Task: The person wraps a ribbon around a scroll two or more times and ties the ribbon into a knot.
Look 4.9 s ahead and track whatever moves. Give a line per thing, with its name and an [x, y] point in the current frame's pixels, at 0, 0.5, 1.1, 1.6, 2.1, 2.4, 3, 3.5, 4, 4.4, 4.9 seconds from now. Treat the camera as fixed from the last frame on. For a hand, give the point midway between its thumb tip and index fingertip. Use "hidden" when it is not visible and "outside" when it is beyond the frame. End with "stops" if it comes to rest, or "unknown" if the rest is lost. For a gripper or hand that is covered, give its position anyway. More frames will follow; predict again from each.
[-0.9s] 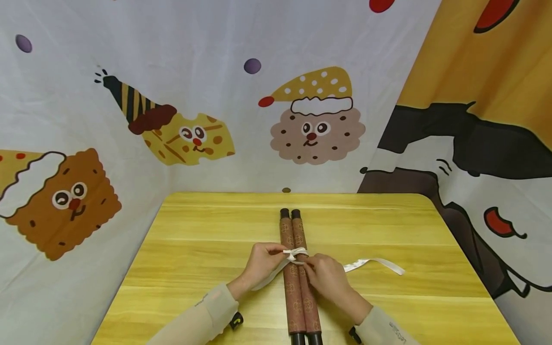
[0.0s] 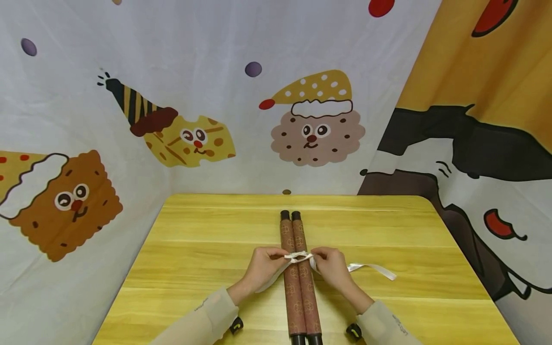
left hand: [293, 259] [296, 275] [302, 269] [306, 259] [303, 253] [301, 252] [300, 253] [298, 251] [298, 254] [297, 258] [301, 267]
right hand: [314, 256] [312, 253] [311, 254] [311, 255] [310, 257] [307, 257] [304, 256] [302, 256] stops

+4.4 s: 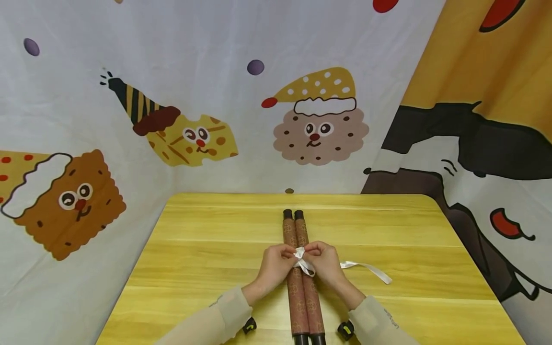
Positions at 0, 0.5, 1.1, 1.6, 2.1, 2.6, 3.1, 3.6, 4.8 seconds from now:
left hand: [300, 258] [304, 266] [305, 270] [306, 272] [316, 279] [308, 279] [293, 274] [284, 270] [268, 272]
right hand: [304, 255] [303, 253] [299, 253] [300, 252] [300, 251] [304, 249] [315, 244] [322, 239] [335, 243]

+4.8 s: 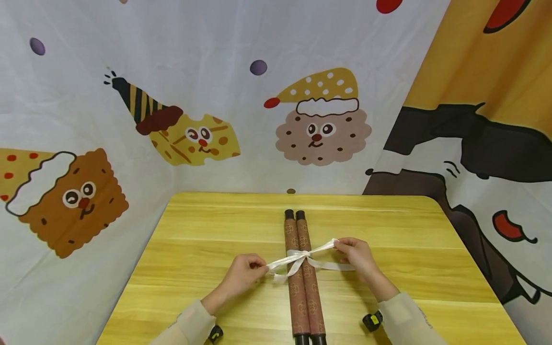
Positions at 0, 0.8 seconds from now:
left hand: [269, 272] [258, 269]

